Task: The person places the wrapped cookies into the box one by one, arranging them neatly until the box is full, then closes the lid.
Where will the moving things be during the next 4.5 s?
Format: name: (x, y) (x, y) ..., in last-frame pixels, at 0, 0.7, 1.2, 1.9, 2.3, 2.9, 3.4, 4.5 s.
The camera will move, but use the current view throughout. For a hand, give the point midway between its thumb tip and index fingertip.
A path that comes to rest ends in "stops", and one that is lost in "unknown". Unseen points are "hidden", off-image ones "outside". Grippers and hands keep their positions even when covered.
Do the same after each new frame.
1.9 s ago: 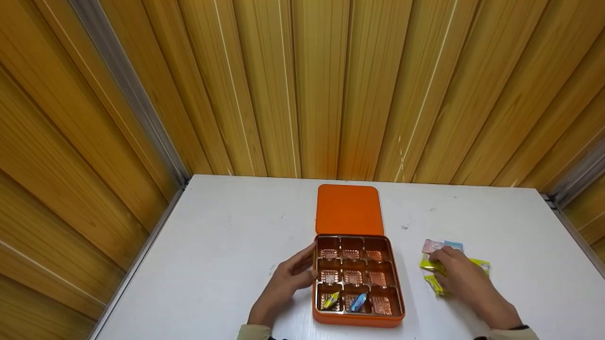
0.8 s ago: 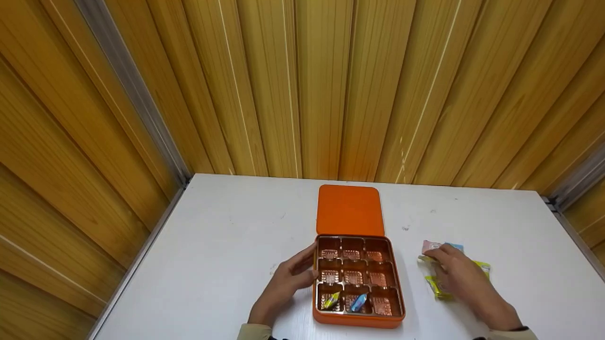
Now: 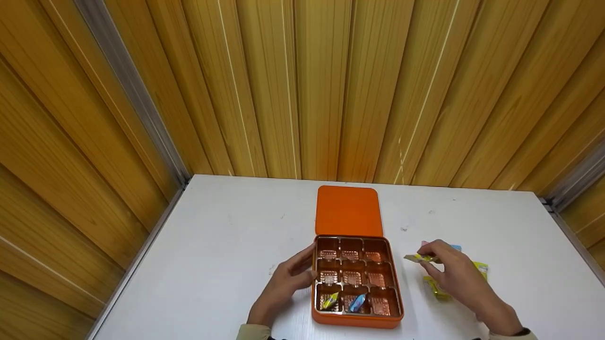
yellow wrapped cookie: (419, 258) (408, 267) (399, 276) (391, 290) (390, 294) (389, 297) (387, 302) (386, 305)
right hand: (425, 264) (412, 273) (404, 284) (396, 296) (395, 300) (391, 306) (389, 309) (387, 314)

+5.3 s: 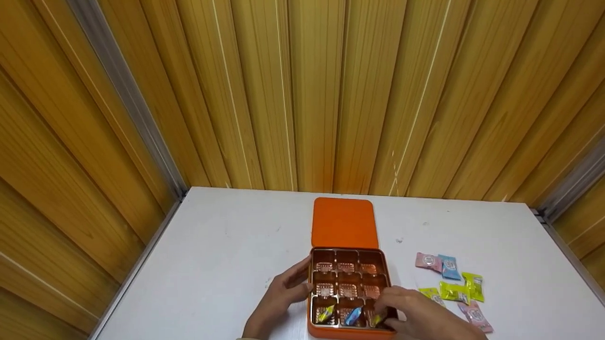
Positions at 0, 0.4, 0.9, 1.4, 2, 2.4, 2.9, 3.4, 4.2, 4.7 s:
right hand: (383, 325) (398, 302) (415, 302) (429, 308) (439, 297) (442, 290) (435, 297) (435, 303) (437, 303) (435, 295)

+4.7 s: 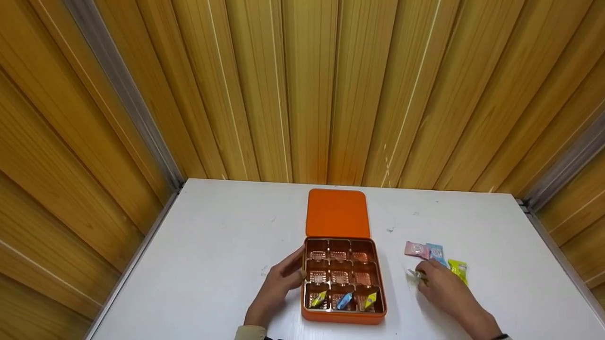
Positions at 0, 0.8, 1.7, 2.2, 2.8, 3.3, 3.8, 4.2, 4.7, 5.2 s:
yellow wrapped cookie: (416, 275) (404, 259) (388, 255) (377, 253) (366, 252) (355, 252) (345, 251) (338, 254) (330, 257) (323, 264)
right hand: (421, 281) (409, 264) (394, 262) (384, 259) (371, 257) (358, 257) (350, 257) (342, 258) (334, 263) (326, 270)

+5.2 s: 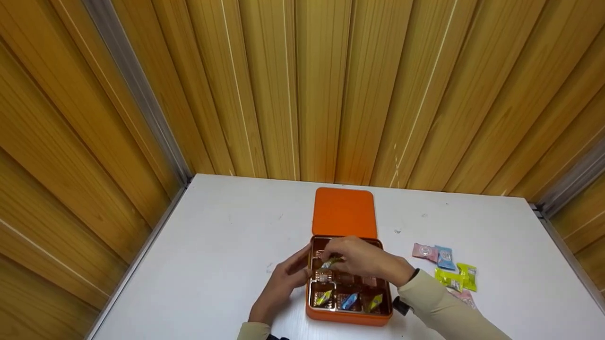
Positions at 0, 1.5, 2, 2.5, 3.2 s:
right hand: (332, 269) (325, 277) (327, 276) (341, 259) (369, 248)

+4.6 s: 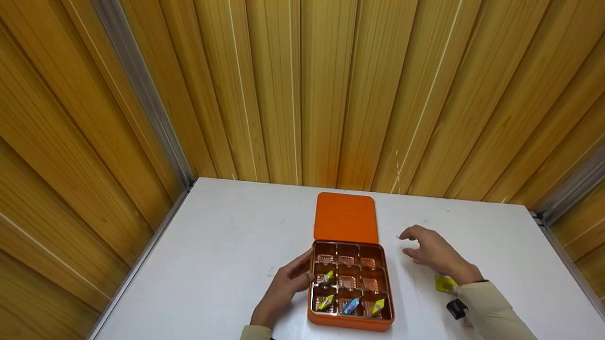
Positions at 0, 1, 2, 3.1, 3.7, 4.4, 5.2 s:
right hand: (407, 248) (422, 257) (426, 265) (423, 258) (423, 262) (422, 257) (420, 256)

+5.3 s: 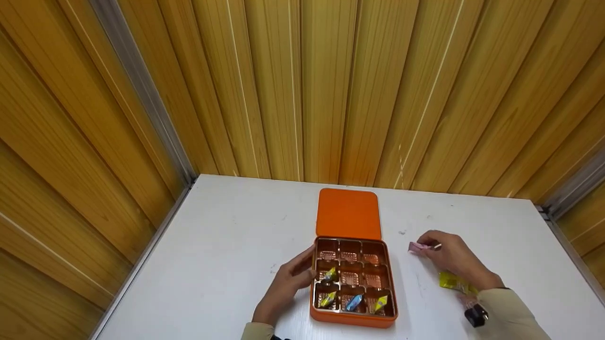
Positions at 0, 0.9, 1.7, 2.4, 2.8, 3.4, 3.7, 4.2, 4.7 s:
pink wrapped cookie: (419, 248) (414, 243) (403, 241) (387, 244) (376, 248) (364, 258) (360, 261) (355, 265) (352, 270)
right hand: (422, 252) (418, 247) (408, 246) (392, 249) (380, 254) (368, 264) (363, 268) (358, 272) (355, 277)

